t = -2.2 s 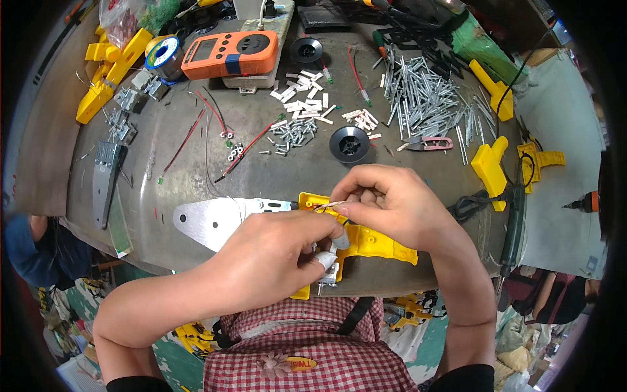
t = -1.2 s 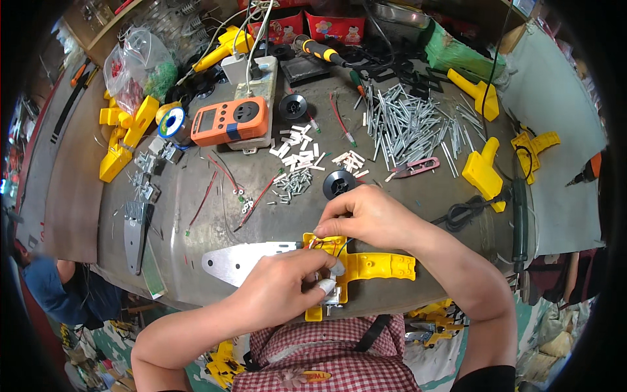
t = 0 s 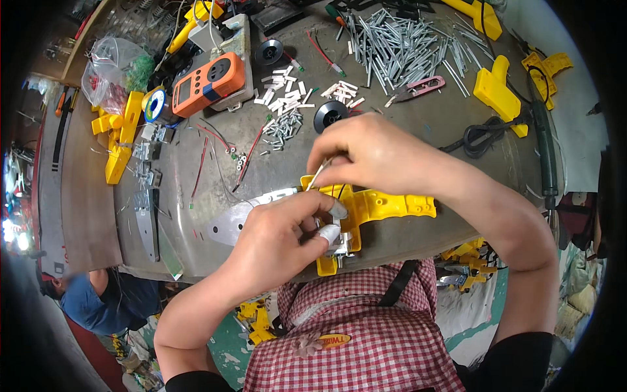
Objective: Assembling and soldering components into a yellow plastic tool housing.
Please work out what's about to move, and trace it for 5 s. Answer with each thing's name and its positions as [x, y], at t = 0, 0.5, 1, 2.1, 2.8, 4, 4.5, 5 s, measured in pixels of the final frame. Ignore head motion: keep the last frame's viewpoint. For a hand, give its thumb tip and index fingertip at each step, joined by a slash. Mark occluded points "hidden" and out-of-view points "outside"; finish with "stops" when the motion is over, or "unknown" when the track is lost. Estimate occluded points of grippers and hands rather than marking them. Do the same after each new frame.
left hand: [319, 236]/[323, 214] [321, 241]/[327, 208] [326, 233]/[329, 206] [336, 247]/[339, 223] [306, 236]/[320, 224] [302, 238]/[317, 225] [294, 239]/[309, 230] [301, 248]/[316, 232]
right hand: [321, 179]/[322, 171] [342, 185]/[338, 161] [346, 263]/[352, 231] [353, 255]/[355, 235] [353, 253]/[352, 228] stops

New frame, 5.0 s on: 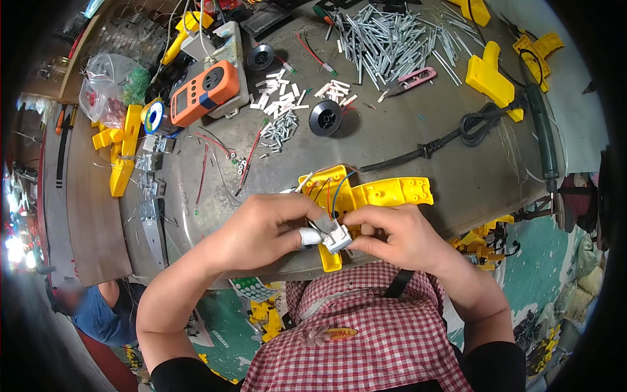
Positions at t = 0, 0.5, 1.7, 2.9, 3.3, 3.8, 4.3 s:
white thermostat switch with wires: [336, 238] [335, 240] [346, 242] [353, 229] [353, 233] [356, 232] [353, 213]
left hand: [303, 245]/[316, 229] [320, 248]/[322, 228] [330, 253]/[324, 209] [330, 249]/[328, 193] [330, 251]/[327, 194] [327, 251]/[322, 205] [314, 249]/[300, 197]
right hand: [353, 249]/[348, 224] [350, 247]/[348, 225] [357, 255]/[363, 228] [359, 247]/[348, 213] [357, 250]/[348, 220] [356, 250]/[350, 220] [354, 230]/[339, 201]

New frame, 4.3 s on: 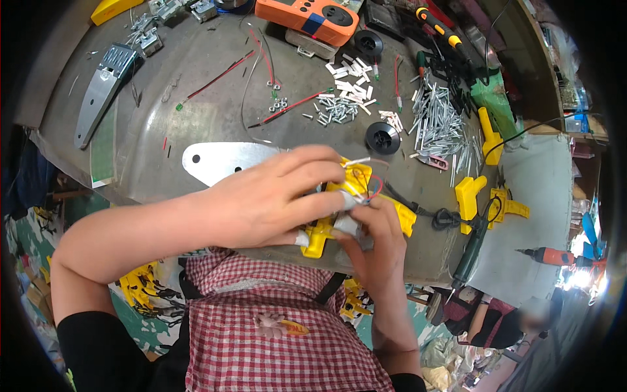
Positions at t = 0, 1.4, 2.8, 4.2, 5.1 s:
yellow tool housing with metal heating plate: [338, 196] [331, 199] [325, 216] [334, 207] [335, 229]
white thermostat switch with wires: [348, 223] [346, 201] [323, 232] [336, 227] [350, 232]
left hand: [295, 234]/[341, 187] [285, 215]/[325, 160] [302, 243]/[319, 232] [313, 248]/[323, 219] [283, 255]/[318, 207]
right hand: [333, 236]/[347, 207] [343, 221]/[348, 194] [356, 205]/[345, 197] [335, 252]/[340, 209] [354, 255]/[347, 229]

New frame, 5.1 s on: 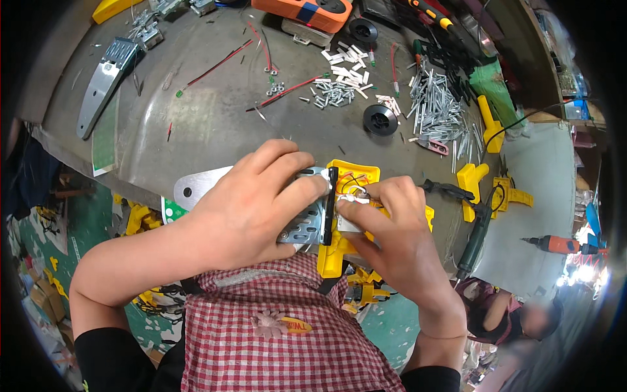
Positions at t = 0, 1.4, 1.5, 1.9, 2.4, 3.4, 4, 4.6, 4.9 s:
yellow tool housing with metal heating plate: [335, 211] [360, 212] [359, 210] [343, 216] [340, 211] [342, 197] [343, 182] stops
dark green electric screwdriver: [474, 240] [475, 236] [470, 239] [518, 204] [494, 130] [515, 167] [494, 221] [497, 227] [497, 231]
left hand: [282, 239]/[317, 186] [338, 252]/[376, 235] [331, 252]/[376, 230] [341, 226]/[336, 203] [340, 212]/[337, 199] [344, 186]/[343, 177] [350, 166]/[346, 160] [351, 169]/[345, 162] [346, 171]/[341, 163]
right hand: [355, 239]/[347, 209] [470, 243]/[486, 236] [469, 241]/[485, 236] [534, 198]/[533, 181] [489, 105]/[501, 98] [530, 160]/[535, 128] [513, 254]/[540, 169] [506, 254]/[534, 173] [498, 262]/[536, 175]

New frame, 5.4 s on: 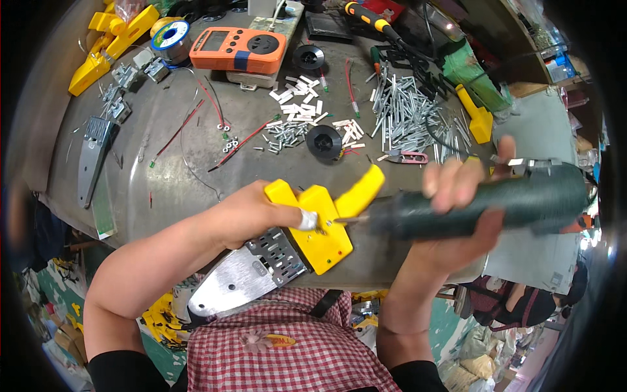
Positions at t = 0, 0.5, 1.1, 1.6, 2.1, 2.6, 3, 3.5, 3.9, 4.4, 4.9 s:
yellow tool housing with metal heating plate: [312, 231] [308, 230] [310, 225] [312, 225] [313, 222] [315, 221] [299, 224] [288, 221] stops
dark green electric screwdriver: [475, 208] [456, 147] [471, 236] [461, 256] [447, 281] [453, 239] [493, 211] [485, 220] stops
bundled black power cord: [452, 203] [452, 203] [452, 203] [452, 203] [452, 203] [452, 203] [452, 203] [452, 203] [430, 160] [441, 253] [437, 251]
left hand: [310, 224]/[305, 206] [310, 218]/[303, 203] [312, 208]/[310, 202] [313, 210]/[311, 202] [318, 212]/[313, 201] [317, 210]/[313, 202] [290, 267]/[312, 239] [305, 276]/[329, 238] [313, 248]/[339, 203] [314, 260]/[349, 247] [315, 264]/[335, 254]
right hand: [503, 223]/[505, 130] [441, 127]/[461, 104] [512, 250]/[516, 153] unknown

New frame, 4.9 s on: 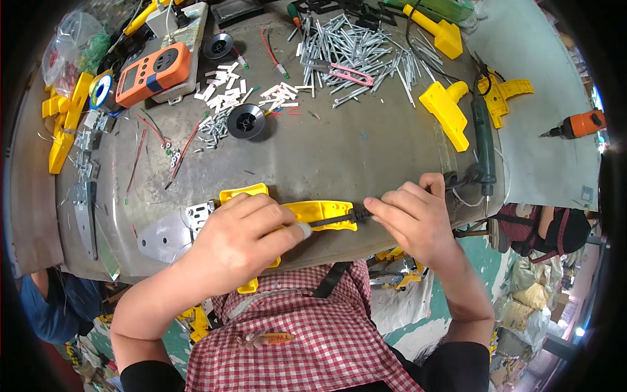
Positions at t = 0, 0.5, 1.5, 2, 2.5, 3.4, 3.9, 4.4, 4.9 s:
yellow tool housing with metal heating plate: [247, 211] [245, 220] [254, 231] [242, 217] [242, 228] [246, 217] [249, 218] [253, 221] [245, 235]
bundled black power cord: [411, 198] [426, 177] [396, 192] [399, 189] [398, 198] [410, 199] [378, 209] [341, 209] [373, 210]
yellow housing cover half: [445, 112] [445, 112] [445, 112] [445, 112] [445, 112] [453, 114] [349, 139] [406, 191] [331, 231]
left hand: [283, 246]/[296, 231] [288, 261]/[306, 224] [259, 251]/[264, 217] [285, 272]/[295, 236] [296, 262]/[305, 229] [293, 260]/[297, 229] [296, 259]/[300, 229] [299, 258]/[300, 230] [227, 188]/[221, 170]
right hand: [379, 218]/[374, 204] [371, 217]/[367, 205] [301, 227]/[301, 216] [306, 218]/[302, 207] [259, 216]/[244, 211] [461, 103]/[451, 87] [382, 154]/[373, 120] [361, 216]/[351, 164] [335, 225]/[326, 189]

